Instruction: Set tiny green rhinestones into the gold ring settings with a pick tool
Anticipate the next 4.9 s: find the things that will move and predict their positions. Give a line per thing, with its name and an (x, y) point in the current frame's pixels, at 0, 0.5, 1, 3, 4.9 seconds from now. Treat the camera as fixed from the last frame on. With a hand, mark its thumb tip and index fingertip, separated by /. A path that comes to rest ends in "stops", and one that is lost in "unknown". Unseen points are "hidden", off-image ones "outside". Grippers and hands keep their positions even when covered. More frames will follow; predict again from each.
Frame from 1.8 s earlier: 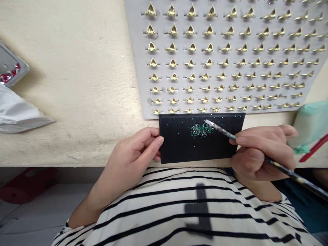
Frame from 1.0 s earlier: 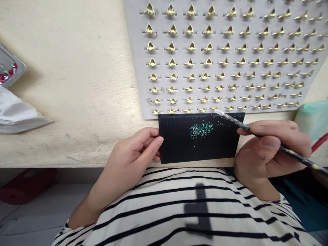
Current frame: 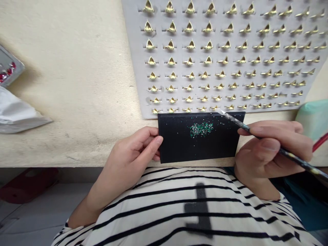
patterned pick tool with white tip: (277, 147) (277, 147) (279, 147) (284, 149) (280, 157)
right hand: (274, 142)/(252, 132) (272, 141)/(256, 127) (272, 143)/(269, 134) (285, 146)/(276, 132) (268, 147)/(260, 133)

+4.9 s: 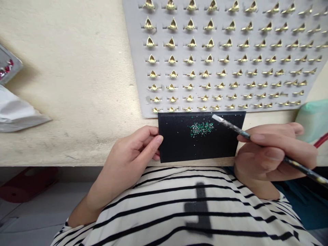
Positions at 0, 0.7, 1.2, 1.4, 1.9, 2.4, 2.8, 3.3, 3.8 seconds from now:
patterned pick tool with white tip: (281, 156) (285, 142) (284, 142) (284, 142) (282, 146) (276, 152) (267, 152) (279, 147) (278, 147)
right hand: (269, 147)/(261, 132) (273, 128)/(259, 117) (271, 130)/(262, 118) (273, 130)/(262, 117) (268, 133)/(252, 124) (259, 137)/(247, 127) (248, 137)/(241, 129) (263, 135)/(252, 123) (266, 133)/(252, 123)

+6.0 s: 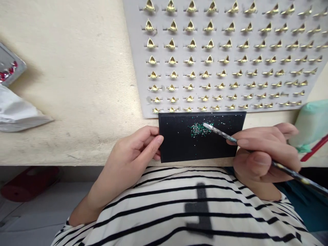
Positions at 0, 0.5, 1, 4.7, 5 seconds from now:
patterned pick tool with white tip: hidden hidden (275, 147) (266, 154) (269, 142)

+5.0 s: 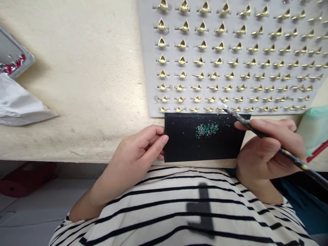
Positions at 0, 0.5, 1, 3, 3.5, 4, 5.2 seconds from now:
patterned pick tool with white tip: (277, 146) (273, 146) (272, 146) (261, 162) (260, 162) hidden (269, 149)
right hand: (270, 142)/(261, 124) (258, 133)/(247, 120) (257, 133)/(243, 120) (257, 160)/(232, 149) (248, 152)/(226, 145) unknown

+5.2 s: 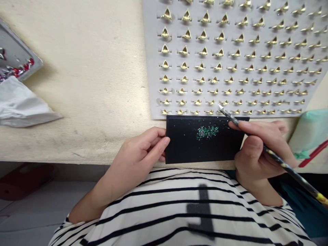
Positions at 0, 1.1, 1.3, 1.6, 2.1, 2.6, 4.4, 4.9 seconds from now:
patterned pick tool with white tip: (268, 151) hidden hidden hidden (259, 148) (273, 147) hidden hidden

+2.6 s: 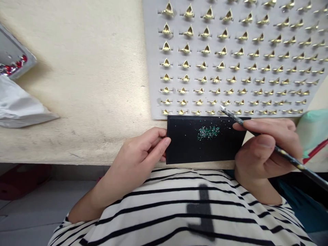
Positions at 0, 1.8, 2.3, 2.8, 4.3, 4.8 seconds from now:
patterned pick tool with white tip: (276, 148) hidden hidden (267, 152) (269, 164) (271, 163)

